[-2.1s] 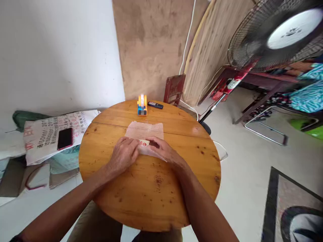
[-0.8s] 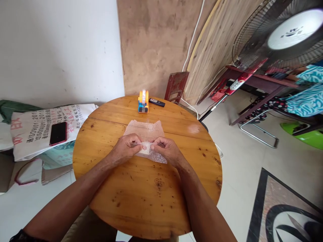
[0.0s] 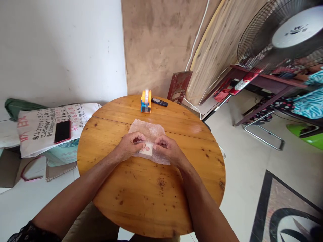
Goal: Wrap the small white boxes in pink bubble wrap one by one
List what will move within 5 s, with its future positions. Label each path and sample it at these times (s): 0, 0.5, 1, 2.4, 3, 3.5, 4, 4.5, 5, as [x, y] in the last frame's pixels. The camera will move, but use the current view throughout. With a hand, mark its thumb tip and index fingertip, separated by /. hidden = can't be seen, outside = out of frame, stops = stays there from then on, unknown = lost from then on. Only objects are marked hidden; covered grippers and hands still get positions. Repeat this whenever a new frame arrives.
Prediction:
pink bubble wrap sheet: [147, 139] [147, 137] [142, 138] [145, 138] [155, 135] [156, 136] [156, 144] stops
left hand: [148, 146]/[145, 142] [147, 144]/[145, 142] [136, 141]/[135, 137] [142, 144]/[140, 143] [144, 153]/[146, 152] [144, 151]/[148, 150] [144, 151]/[149, 148] stops
right hand: [154, 146]/[156, 145] [147, 151]/[145, 147] [144, 154]/[146, 146] [145, 153]/[140, 144] [143, 154]/[144, 145] [146, 154]/[146, 144] [154, 136]/[151, 136] [153, 123]/[153, 128] [160, 127]/[162, 129]

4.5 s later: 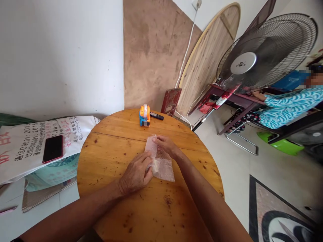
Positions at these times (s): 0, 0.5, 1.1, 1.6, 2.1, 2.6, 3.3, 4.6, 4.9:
pink bubble wrap sheet: [158, 160] [159, 159] [158, 159] [154, 156] stops
left hand: [149, 169]/[153, 166] [148, 168]/[153, 165] [148, 167]/[153, 164] [149, 166]/[153, 163] [149, 167]/[151, 159] [149, 167]/[152, 158] [149, 168]/[153, 159] [150, 169]/[158, 162] [150, 168]/[158, 163]
right hand: [153, 138]/[153, 143] [160, 142]/[162, 143] [164, 165]/[168, 154] [155, 159]/[160, 145] [159, 165]/[156, 150] [161, 167]/[156, 149] [158, 136]/[152, 133] [152, 145]/[156, 146] [153, 143]/[158, 144]

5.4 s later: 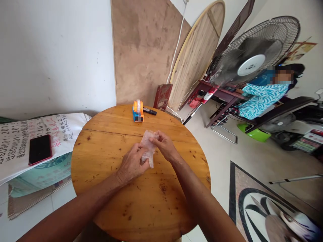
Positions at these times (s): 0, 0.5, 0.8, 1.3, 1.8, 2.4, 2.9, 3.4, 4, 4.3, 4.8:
pink bubble wrap sheet: [148, 147] [146, 155] [146, 159] [145, 161] [145, 156] [144, 156] [143, 158] [144, 164] [143, 163] [140, 161] [140, 161]
small white box with red logo: [146, 158] [145, 157] [145, 160] [145, 162] [145, 161] [144, 161] [143, 162] [144, 167] [144, 164] [140, 161] [140, 160]
left hand: [145, 159]/[148, 152] [146, 158]/[145, 145] [147, 159]/[145, 155] [141, 168]/[146, 154] [145, 158]/[144, 154] [145, 154]/[143, 154] [147, 157]/[147, 151] [149, 164]/[147, 158] [146, 158]/[145, 156] [144, 155]/[143, 156] [140, 156]/[141, 155]
right hand: [149, 138]/[154, 139] [151, 155]/[154, 156] [149, 164]/[149, 166] [148, 166]/[148, 167] [148, 152]/[151, 154] [145, 163]/[146, 152] [146, 160]/[145, 153] [148, 154]/[147, 154] [149, 150]/[149, 153] [146, 154]/[143, 155] [145, 156]/[141, 158]

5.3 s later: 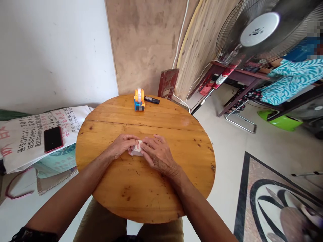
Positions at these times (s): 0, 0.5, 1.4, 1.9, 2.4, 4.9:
pink bubble wrap sheet: [137, 148] [140, 148] [141, 146] [144, 144] [145, 147] [144, 146]
small white box with red logo: [138, 147] [142, 146] [142, 145] [146, 143] [147, 146] [146, 146]
left hand: [139, 143]/[141, 142] [141, 142]/[142, 142] [138, 141]/[138, 134] [144, 139]/[142, 133] [144, 144]/[144, 135] [128, 140]/[128, 128]
right hand: [143, 152]/[140, 148] [144, 153]/[144, 135] [144, 155]/[145, 133] [149, 149]/[147, 134] [150, 151]/[148, 137] unknown

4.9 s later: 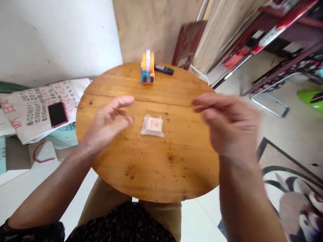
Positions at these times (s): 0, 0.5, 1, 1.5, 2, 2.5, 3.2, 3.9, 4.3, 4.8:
pink bubble wrap sheet: [152, 126] [153, 126] [153, 126] [159, 125] [157, 129] [153, 128] [159, 112] [153, 113] [155, 113] [154, 123]
small white box with red logo: [154, 125] [155, 125] [154, 125] [158, 129] [153, 139] [148, 139] [154, 122] stops
left hand: [132, 117]/[132, 101] [147, 123]/[153, 110] [150, 126]/[157, 111] [157, 133]/[158, 103] [157, 123]/[160, 117] [150, 119]/[154, 109] [143, 109]/[140, 101] [133, 108]/[132, 102] [147, 117]/[150, 105] [145, 156]/[156, 160]

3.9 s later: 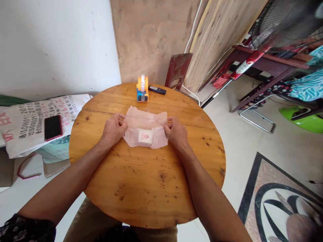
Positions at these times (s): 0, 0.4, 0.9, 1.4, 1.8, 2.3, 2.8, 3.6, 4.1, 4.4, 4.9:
pink bubble wrap sheet: [145, 128] [147, 129] [145, 139] [141, 143] [142, 142] [142, 142] [142, 142] [142, 142] [142, 142] [142, 142] [135, 138]
small white box with red logo: [145, 137] [145, 137] [145, 137] [145, 137] [145, 138] [185, 133] [188, 132] [188, 132] [188, 132] [187, 133] [150, 135]
left hand: [126, 124]/[126, 118] [139, 133]/[141, 122] [133, 174]/[144, 177] [136, 140]/[142, 126] [136, 147]/[143, 118] [141, 149]/[147, 125] [140, 150]/[144, 129] [140, 148]/[137, 128] [139, 144]/[135, 122] [140, 151]/[144, 128] [133, 134]/[137, 114]
right hand: [165, 125]/[166, 121] [165, 126]/[166, 117] [164, 127]/[166, 118] [168, 125]/[168, 119] [148, 147]/[141, 131] [185, 131]/[186, 121] [153, 132]/[150, 123] [153, 132]/[153, 122] [163, 126]/[160, 120] [183, 133]/[185, 118] [156, 140]/[152, 127]

